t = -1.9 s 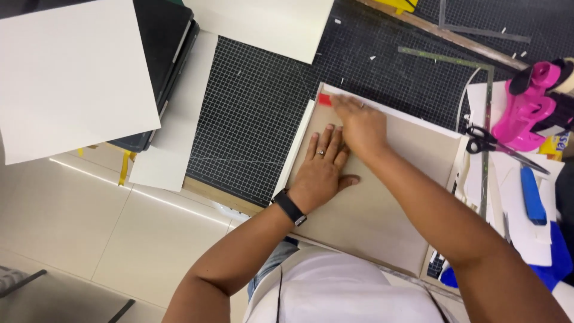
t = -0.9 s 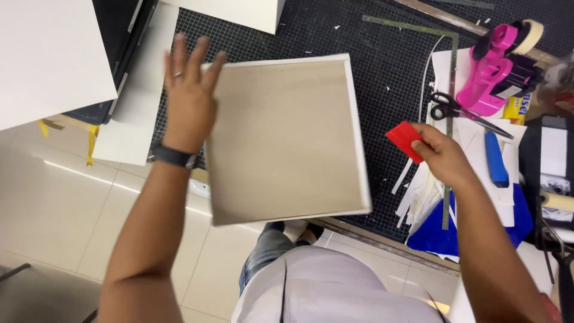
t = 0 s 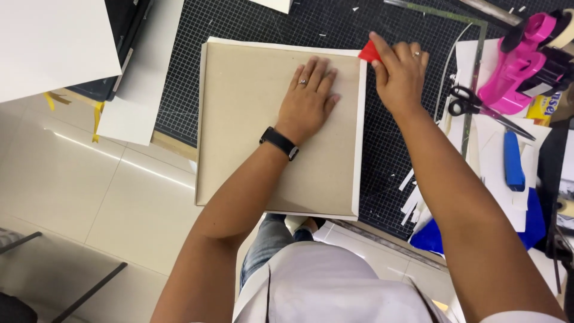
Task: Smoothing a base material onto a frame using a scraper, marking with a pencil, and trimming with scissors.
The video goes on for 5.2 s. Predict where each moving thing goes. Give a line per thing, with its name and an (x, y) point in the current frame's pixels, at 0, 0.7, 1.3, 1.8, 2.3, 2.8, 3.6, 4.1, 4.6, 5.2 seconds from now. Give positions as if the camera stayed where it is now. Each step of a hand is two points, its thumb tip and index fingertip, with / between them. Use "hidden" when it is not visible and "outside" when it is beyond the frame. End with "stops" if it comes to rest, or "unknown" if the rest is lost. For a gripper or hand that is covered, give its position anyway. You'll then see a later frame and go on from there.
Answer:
square beige board with white paper edges: (282, 128) (281, 127) (281, 125) (280, 125) (283, 128) (283, 133) (328, 126) (332, 117) stops
red plastic scraper: (370, 52) (357, 173) (359, 209) (364, 213) (367, 64) (312, 56) (373, 226) (466, 169) (424, 58) (405, 219)
left hand: (339, 95)/(335, 69) (340, 95)/(336, 72) (340, 94)/(336, 71) (340, 94)/(335, 72) (341, 97)/(336, 72) (238, 234)/(199, 227) (290, 39)/(294, 1) (388, 74)/(403, 61) (397, 85)/(398, 63) (398, 87)/(399, 65)
right hand: (375, 57)/(373, 35) (370, 180)/(357, 162) (371, 213)/(361, 199) (375, 215)/(368, 203) (374, 71)/(370, 49) (300, 53)/(306, 45) (378, 215)/(369, 211) (468, 174)/(479, 164) (436, 71)/(430, 52) (422, 223)/(417, 210)

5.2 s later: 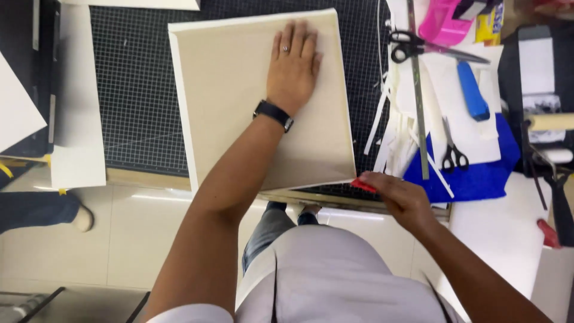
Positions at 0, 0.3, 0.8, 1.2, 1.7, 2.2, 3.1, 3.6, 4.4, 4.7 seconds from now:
square beige board with white paper edges: (265, 103) (263, 104) (272, 106) (273, 105) (270, 112) (271, 113) (270, 115) (268, 106) (268, 106) (270, 101)
red plastic scraper: (364, 186) (386, 144) (385, 150) stops
long thin brown glue brush: (535, 174) (535, 174) (535, 174) (559, 166) (573, 106) (465, 166) (455, 167) (471, 164) (490, 153) (426, 157)
left hand: (319, 54)/(314, 32) (345, 113)/(345, 79) (357, 176)/(365, 138) (358, 185)/(366, 146) (356, 189)/(357, 176) (356, 188)/(348, 191) (357, 182)/(344, 149) (356, 179)/(345, 106) (344, 130)/(358, 117) (349, 112)/(368, 104)
right hand: (378, 186)/(367, 175) (394, 146)/(395, 127) (556, 189)/(561, 194) (559, 177)/(565, 175) outside (499, 159)/(471, 162) (480, 155)/(454, 162) (509, 157)/(476, 162) (519, 152)/(486, 147) (425, 148)/(409, 151)

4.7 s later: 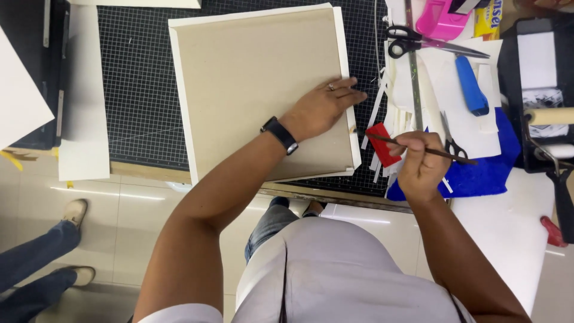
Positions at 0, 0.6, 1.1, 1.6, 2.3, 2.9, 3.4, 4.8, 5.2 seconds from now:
long thin brown glue brush: (417, 147) outside outside outside (420, 24) (400, 74) (416, 122) (466, 175) (432, 190)
left hand: (344, 105)/(363, 97) (341, 89)/(371, 69) (338, 86)/(369, 65) (335, 92)/(362, 69) (338, 96)/(359, 78) (338, 134)/(357, 118) (311, 105)/(360, 41) (344, 175)/(353, 115) (337, 147)/(352, 96)
right hand: (415, 136)/(401, 141) outside outside outside/(571, 101) (411, 7)/(400, 17) (393, 57)/(383, 70) (405, 107)/(400, 109) (474, 161)/(452, 163) (423, 174)/(407, 178)

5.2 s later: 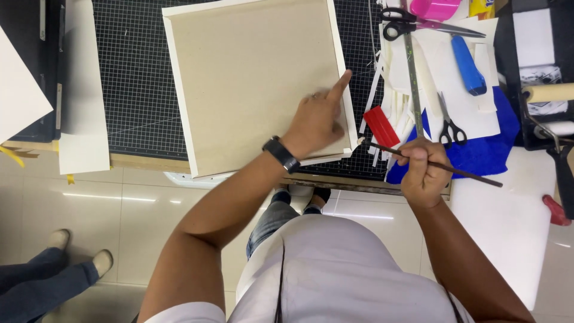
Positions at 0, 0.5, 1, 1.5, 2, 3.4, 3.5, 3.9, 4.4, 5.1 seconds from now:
square beige board with white paper edges: (260, 83) (260, 82) (260, 84) (257, 81) (258, 80) (257, 90) stops
long thin brown glue brush: (430, 163) (419, 169) (437, 129) (430, 81) (428, 74) (402, 25) (386, 50) (400, 42) (385, 15) (401, 11)
left hand: (334, 128)/(348, 74) (327, 128)/(387, 96) (323, 115)/(383, 80) (316, 92)/(377, 53) (315, 77)/(374, 33) (309, 41)/outside (309, 40)/outside (308, 34)/outside (306, 29)/outside (307, 13)/outside
right hand: (420, 147)/(404, 154) (406, 157)/(394, 164) (429, 115)/(418, 126) (420, 65)/(409, 86) (416, 60)/(411, 78) (390, 14)/(385, 19) (367, 38)/(364, 50) (379, 32)/(376, 55) (361, 3)/(362, 23) outside/(378, 31)

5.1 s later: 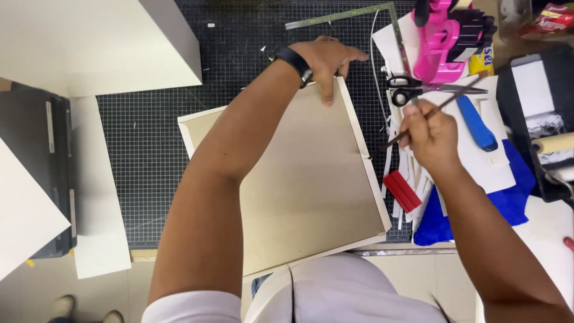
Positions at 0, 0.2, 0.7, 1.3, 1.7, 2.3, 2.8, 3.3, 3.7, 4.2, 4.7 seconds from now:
square beige board with white paper edges: (284, 179) (285, 178) (286, 178) (284, 181) (283, 181) (282, 180) (279, 178) (276, 170) (278, 185) (302, 197) (292, 194)
long thin brown glue brush: (427, 116) (416, 80) (397, 90) (388, 38) (383, 24) (398, 62) (427, 109) (440, 162) outside (569, 173) (549, 200)
left hand: (326, 108)/(365, 56) (331, 102)/(353, 55) (326, 105)/(348, 62) (328, 101)/(347, 56) (328, 100)/(345, 53) (328, 101)/(348, 54) (329, 103)/(350, 55) (322, 96)/(360, 53) (349, 102)/(378, 90) (364, 235)/(372, 201) (374, 233)/(358, 179)
right hand: (411, 107)/(404, 130) (393, 75)/(393, 91) (373, 75)/(370, 91) (374, 26)/(374, 53) (370, 9)/(374, 35) (398, 35)/(392, 60) (404, 99)/(398, 110) (425, 149)/(414, 165) outside/(556, 190) (558, 159)/(556, 168) (400, 201)/(412, 191)

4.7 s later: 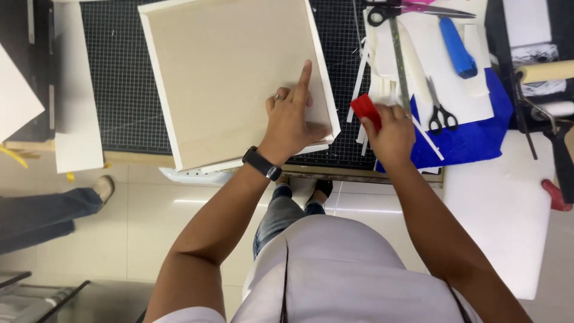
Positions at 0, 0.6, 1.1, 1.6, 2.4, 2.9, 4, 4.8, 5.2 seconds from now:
square beige board with white paper edges: (238, 76) (239, 73) (238, 73) (235, 72) (234, 73) (246, 68) (269, 91) stops
red plastic scraper: (366, 111) (334, 136) (338, 123) (329, 90) (351, 152) (359, 92) (306, 11) (315, 19) (298, 8)
left hand: (325, 135)/(305, 66) (306, 122)/(300, 71) (297, 118)/(301, 69) (287, 73)/(283, 49) (284, 73)/(279, 49) (187, 38)/outside (295, 45)/(289, 12) (292, 43)/(289, 18) (276, 41)/outside
right hand: (364, 118)/(376, 108) (344, 140)/(332, 125) (350, 126)/(338, 114) (323, 94)/(322, 83) (346, 157)/(341, 147) (364, 85)/(362, 82) (321, 21)/(309, 3) (328, 26)/(313, 12) (315, 12)/outside

